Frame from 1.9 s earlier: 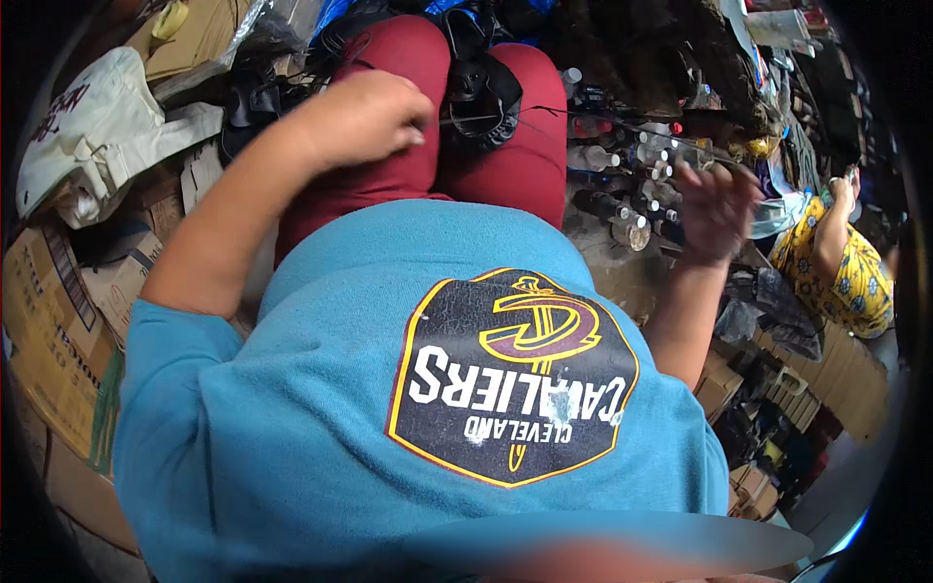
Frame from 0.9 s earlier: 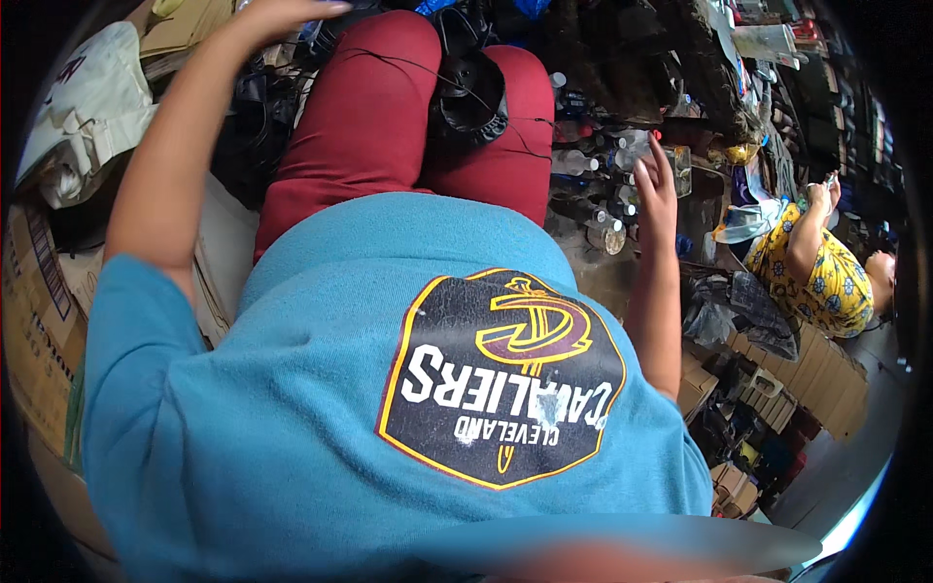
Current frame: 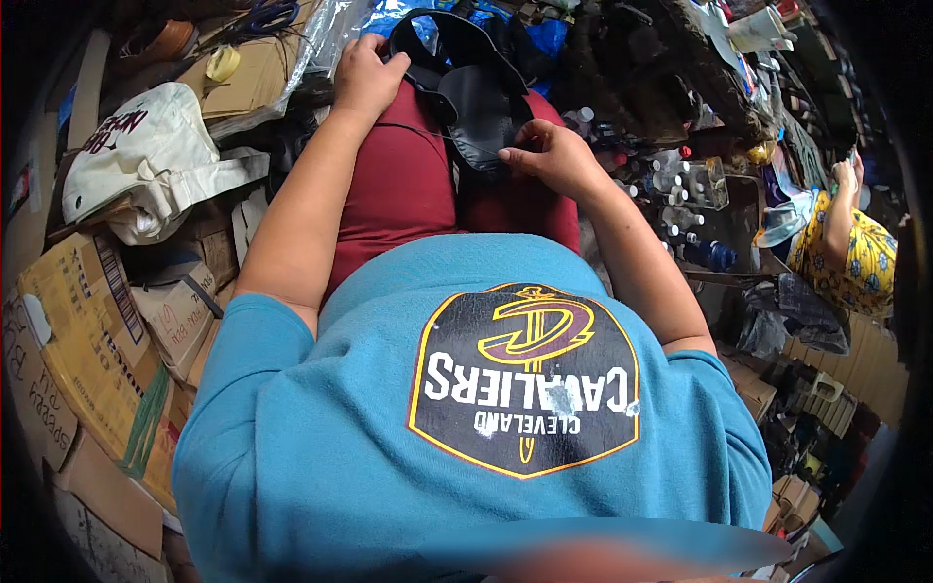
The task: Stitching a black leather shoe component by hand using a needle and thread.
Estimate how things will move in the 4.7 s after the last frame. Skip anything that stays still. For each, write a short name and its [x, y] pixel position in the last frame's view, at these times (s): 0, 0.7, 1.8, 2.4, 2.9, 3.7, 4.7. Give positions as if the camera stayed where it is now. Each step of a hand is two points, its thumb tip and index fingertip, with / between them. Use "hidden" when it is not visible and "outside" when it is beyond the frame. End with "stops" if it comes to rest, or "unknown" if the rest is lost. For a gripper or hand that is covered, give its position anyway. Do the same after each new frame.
black leather shoe upper: [469, 90] [507, 114] [519, 122] [511, 150] stops
black thread: [408, 128] [463, 147] [566, 185] [560, 184] [506, 177] [504, 179] [495, 176]
metal sewing needle: hidden [534, 162] [601, 165] [561, 170] [545, 167] stops
left hand: [405, 52]/[381, 40] [444, 86]/[465, 78] [519, 150]/[516, 146] [533, 154]/[541, 150] [522, 148]/[542, 154] [529, 156]/[540, 157] [521, 161]/[540, 158]
right hand: [502, 159]/[518, 148] [525, 169]/[533, 169] [606, 180]/[613, 196] [577, 180]/[564, 167] [561, 189]/[553, 168] [564, 177]/[552, 164] [568, 182]/[550, 170]

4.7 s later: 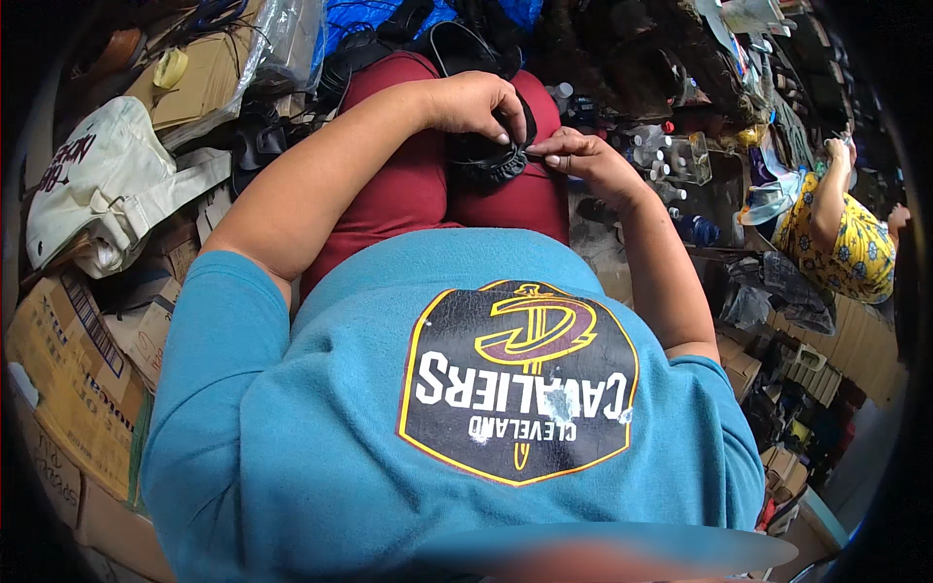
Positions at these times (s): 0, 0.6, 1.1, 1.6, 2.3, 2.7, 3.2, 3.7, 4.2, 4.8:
black leather shoe upper: [481, 134] [484, 111] [484, 111] [491, 110] [494, 111] [497, 115] [496, 105] [488, 104] stops
black thread: [469, 162] [459, 138] [475, 147] [370, 116] [369, 116] [375, 110] [379, 109] [382, 112] [383, 109] [538, 163]
metal sewing needle: [522, 149] [516, 150] [514, 154] [515, 155] [514, 157] [512, 153] [512, 153] [515, 155] [506, 154] [564, 169]
left hand: [498, 146]/[518, 142] [398, 122]/[400, 100] [444, 156]/[459, 147] [473, 148]/[489, 142] [481, 153]/[491, 146] [480, 144]/[492, 141] [483, 148]/[492, 147] [479, 154]/[480, 140] [490, 147]/[492, 137] [490, 143]/[490, 139]
right hand: [548, 167]/[529, 154] [538, 170]/[527, 152] [542, 183]/[522, 159] [547, 159]/[526, 152] [545, 163]/[525, 153] [542, 163]/[522, 152] [539, 173]/[520, 154] [524, 168]/[514, 153] [519, 157]/[523, 154] [567, 175]/[571, 174]

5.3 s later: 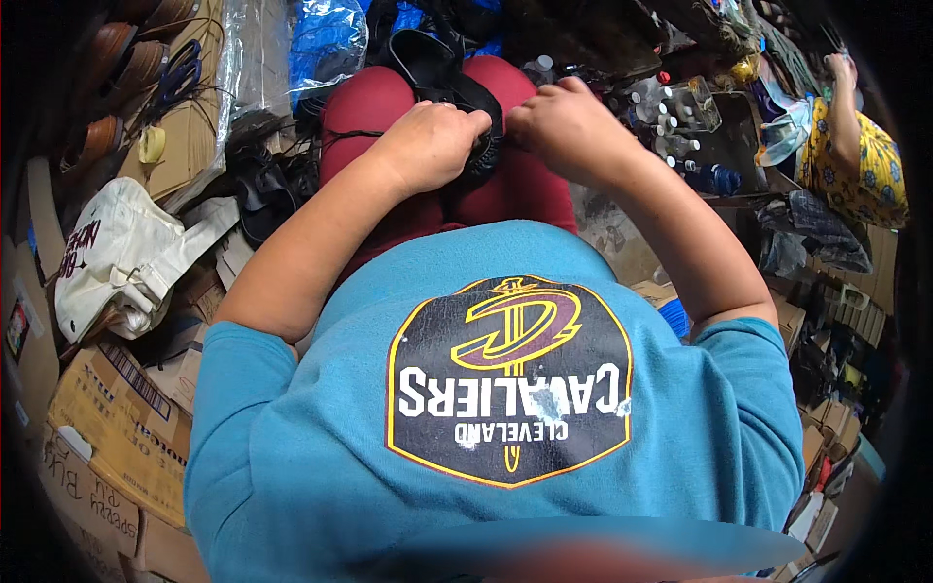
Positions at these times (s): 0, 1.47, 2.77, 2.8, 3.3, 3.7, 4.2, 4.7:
black leather shoe upper: [464, 99] [442, 122] [463, 115] [463, 114] [452, 107] [457, 115] [458, 127] [460, 135]
black thread: [357, 134] [483, 143] [515, 129] [515, 129] [418, 134] [551, 141] [550, 147] [374, 81]
metal sewing needle: hidden [632, 65] [531, 114] [531, 115] [534, 106] [520, 104] [498, 128] [492, 140]
left hand: [467, 139]/[470, 134] [273, 77]/[307, 84] [475, 129]/[479, 103] [473, 128]/[476, 98] [378, 142]/[367, 141] [462, 124]/[473, 94] [480, 130]/[482, 124] [468, 142]/[491, 133]
right hand: [528, 136]/[525, 128] [671, 47]/[646, 54] [526, 112]/[525, 117] [528, 117]/[528, 125] [540, 117]/[543, 121] [538, 110]/[529, 101] [511, 134]/[503, 126] [517, 154]/[503, 143]

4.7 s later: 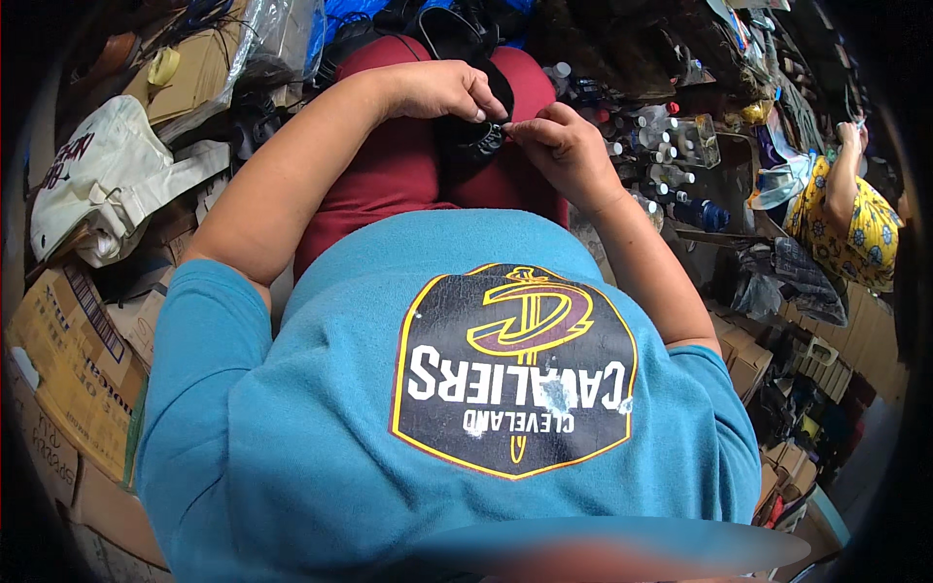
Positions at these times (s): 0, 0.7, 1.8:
black leather shoe upper: [472, 117] [468, 116] [466, 88]
black thread: [401, 47] [366, 82] [534, 133]
metal sewing needle: [503, 127] [497, 125] [587, 158]
left hand: [478, 124]/[502, 121] [487, 117]/[497, 100] [347, 28]/[351, 26]
right hand: [524, 145]/[513, 132] [510, 128]/[499, 118] [589, 162]/[602, 179]

